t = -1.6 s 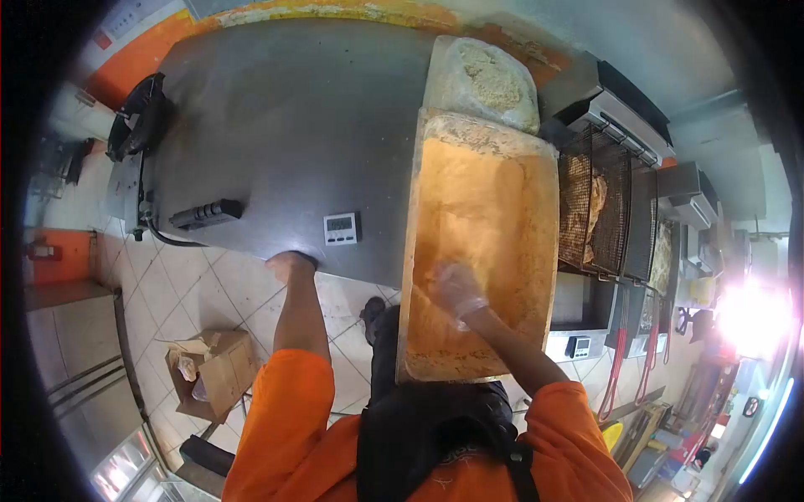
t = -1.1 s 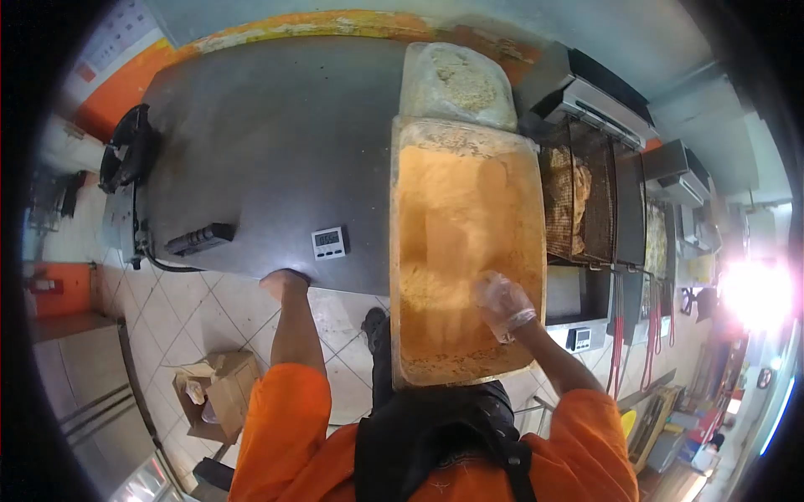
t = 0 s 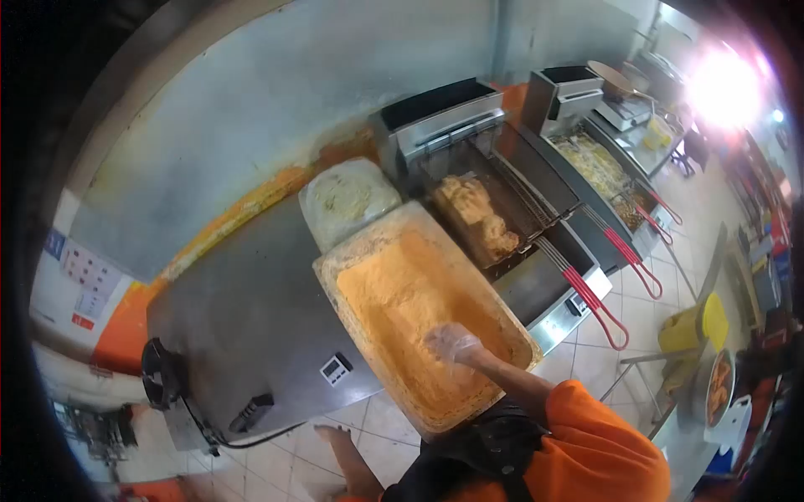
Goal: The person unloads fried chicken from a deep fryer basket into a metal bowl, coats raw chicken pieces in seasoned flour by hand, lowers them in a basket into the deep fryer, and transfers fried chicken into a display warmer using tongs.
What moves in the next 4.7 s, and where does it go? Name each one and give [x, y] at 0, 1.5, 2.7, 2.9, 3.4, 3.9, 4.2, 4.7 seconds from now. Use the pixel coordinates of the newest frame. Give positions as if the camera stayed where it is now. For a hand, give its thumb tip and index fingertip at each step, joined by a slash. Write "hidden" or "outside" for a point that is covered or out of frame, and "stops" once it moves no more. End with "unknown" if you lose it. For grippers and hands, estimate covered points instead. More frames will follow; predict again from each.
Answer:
wire fryer basket with red handle: [477, 221] [502, 230] [487, 241] stops
left hand: [310, 421]/[317, 420] [457, 439]/[446, 442] [604, 376]/[601, 350] [602, 394]/[607, 381] [565, 449]/[566, 448] outside outside [536, 436]/[529, 417]
right hand: [433, 341]/[426, 334] [563, 282]/[555, 287] [610, 308]/[588, 302] [599, 366]/[591, 353] [558, 476]/[561, 464] outside outside outside

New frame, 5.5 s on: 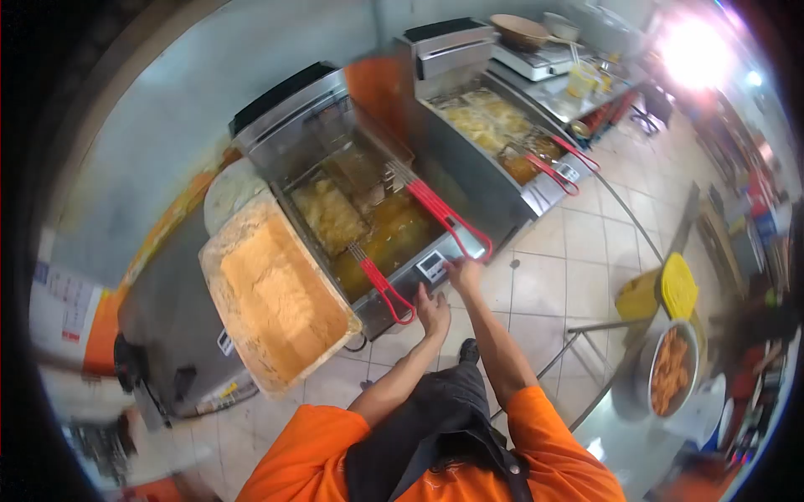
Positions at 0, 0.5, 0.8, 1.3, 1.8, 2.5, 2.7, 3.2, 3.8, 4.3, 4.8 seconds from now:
metal tongs with red handle: hidden hidden hidden hidden hidden hidden hidden hidden [649, 372] [637, 375] [684, 381]
left hand: [441, 294]/[422, 284] [425, 284]/[422, 285] [427, 282]/[424, 286] [434, 282]/[429, 283] [437, 275]/[426, 270] [434, 330]/[431, 324] [409, 342]/[408, 341] [395, 351]/[389, 352] [576, 304]/[571, 302] [593, 279]/[587, 279] [635, 270]/[630, 271]
right hand: [446, 264]/[452, 260] [440, 268]/[441, 265] [438, 272]/[439, 266] [449, 268]/[448, 265] [437, 274]/[433, 261] [526, 322]/[526, 321] [540, 380]/[552, 374] [542, 391]/[545, 390] [641, 373]/[635, 371] [629, 374]/[620, 381] [681, 383]/[679, 388]

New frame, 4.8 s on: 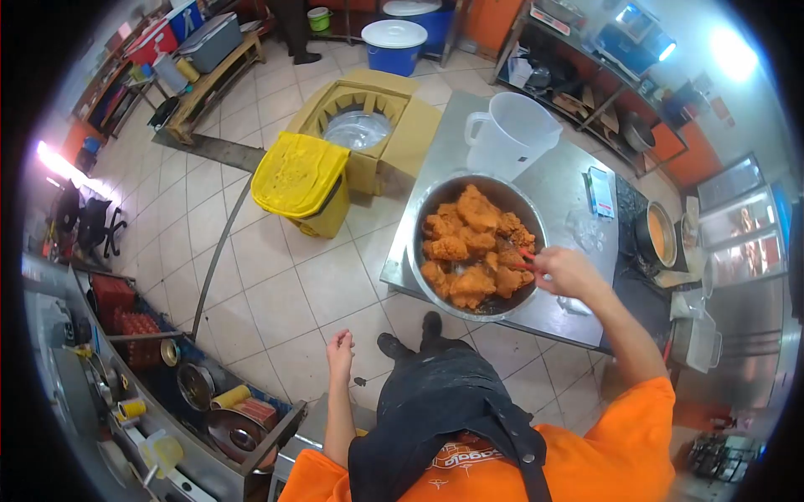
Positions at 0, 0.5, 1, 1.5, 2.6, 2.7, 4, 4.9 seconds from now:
metal bowl of fried chicken: [477, 246] [477, 246] [474, 248] [458, 252] [283, 186] [278, 189] [197, 153] [231, 76]
metal tongs with red handle: [525, 259] [531, 250] [550, 237] [559, 244] [375, 133] [369, 131] [238, 98] [252, 45]
left hand: [348, 335]/[347, 332] [377, 283]/[377, 280] [404, 219]/[407, 225] [388, 220]/[394, 226] [216, 194]/[228, 194] [211, 202]/[224, 202] [156, 169]/[169, 169] [195, 86]/[205, 83]
right hand: [539, 278]/[539, 269] [562, 262]/[567, 259] [550, 267]/[547, 263] [544, 260]/[538, 267] [373, 153]/[370, 163] [363, 154]/[361, 165] [236, 114]/[236, 122] [250, 47]/[250, 52]

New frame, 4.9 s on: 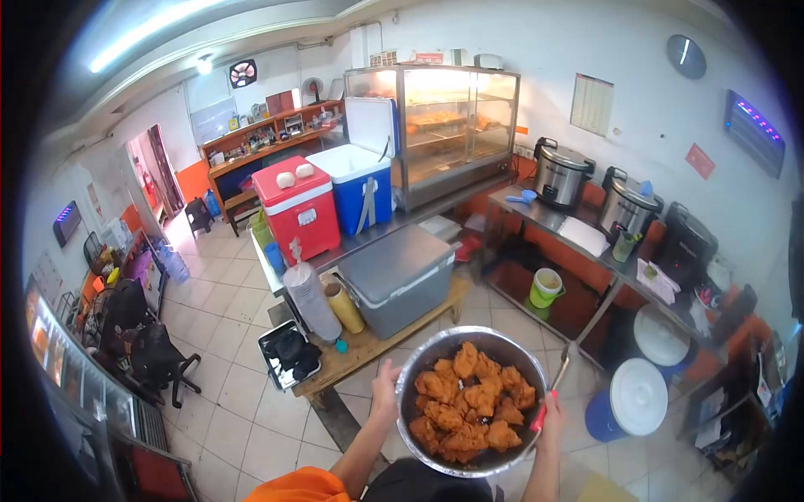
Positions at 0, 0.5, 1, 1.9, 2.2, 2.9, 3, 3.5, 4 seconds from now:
metal bowl of fried chicken: [472, 400] [423, 279] [398, 274] [414, 241] stops
metal tongs with red handle: [554, 387] [475, 238] [475, 169] [493, 130] [483, 132] [456, 140] [435, 138] [424, 133] [415, 125]
sliding glass warmer door: [440, 132] [440, 132] [440, 132] [445, 121] [456, 116] [482, 106] stops
left hand: [388, 365]/[412, 371] [366, 269]/[374, 271] [348, 275]/[351, 282] [381, 284]/[380, 291] unknown
right hand: [551, 394]/[543, 402] [472, 247]/[469, 254] [478, 174]/[471, 176] [492, 135]/[490, 137] unknown

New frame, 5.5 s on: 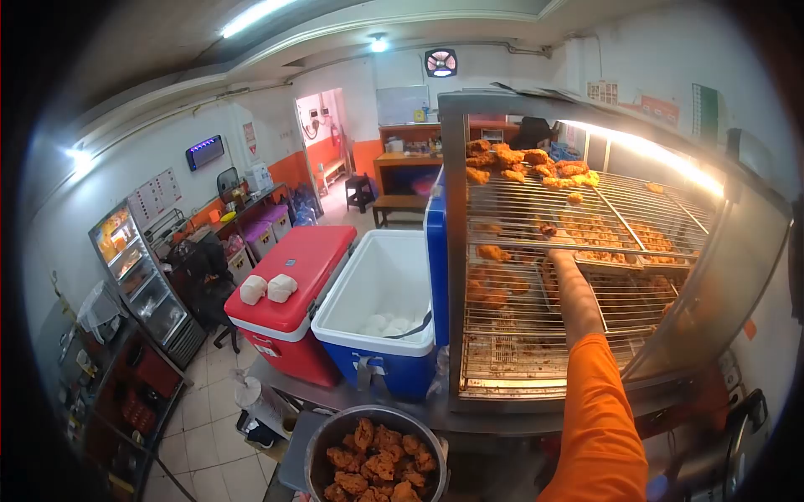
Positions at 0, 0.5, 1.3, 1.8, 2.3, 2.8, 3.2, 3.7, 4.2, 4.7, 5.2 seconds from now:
metal tongs with red handle: hidden [521, 256] [536, 251] [539, 255] [519, 248] [518, 370] [425, 487] [415, 477] [521, 270] [523, 277] [520, 255]
fried chicken piece: [492, 252] [491, 251] [526, 253] hidden hidden hidden hidden hidden hidden hidden hidden
fried chicken piece: hidden hidden hidden hidden hidden [412, 447] [412, 447] [396, 445] [491, 260] [488, 258] [482, 259]
left hand: [300, 498]/[311, 499] [297, 498]/[309, 498] outside outside outside outside/[315, 501] outside outside [287, 491]/[305, 494] [288, 494]/[304, 496] [276, 498]/[292, 499]
right hand: [547, 236]/[552, 238] [539, 269]/[547, 261] [544, 243]/[551, 245] [549, 266]/[558, 264] [516, 251]/[525, 244] [541, 403]/[543, 404] outside outside [534, 290]/[544, 300] [538, 289]/[550, 297] [525, 261]/[537, 270]

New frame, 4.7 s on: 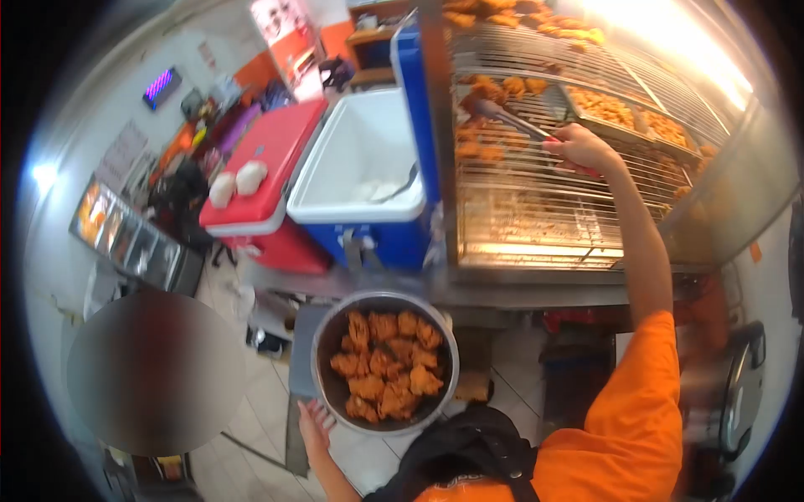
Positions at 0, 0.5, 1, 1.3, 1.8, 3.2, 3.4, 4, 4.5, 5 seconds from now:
metal tongs with red handle: [521, 125] [517, 102] [528, 107] [565, 188] [367, 349] [519, 105] [526, 112] [400, 339] [393, 340] [511, 294]
fried chicken piece: [358, 330] [358, 330] [358, 330] [358, 330] [354, 331] [496, 106] [496, 108] hidden hidden hidden
fried chicken piece: hidden hidden hidden hidden hidden [408, 320] [408, 320] [408, 320] [409, 321] [522, 220]
left hand: [298, 405]/[315, 402] [287, 412]/[304, 408] [293, 419]/[310, 414] [291, 417]/[309, 413] [287, 408]/[307, 402] [285, 401]/[302, 396] [281, 393]/[298, 388] [277, 401]/[296, 396] [268, 407]/[287, 401] [272, 410]/[289, 404]
right hand: [541, 139]/[555, 150] [522, 109]/[538, 120] [525, 109]/[535, 117] [599, 237]/[593, 229] [388, 372]/[401, 360] [530, 115]/[549, 131] [541, 122]/[557, 138] [436, 352]/[444, 335] [414, 349]/[426, 338] [534, 333]/[530, 341]

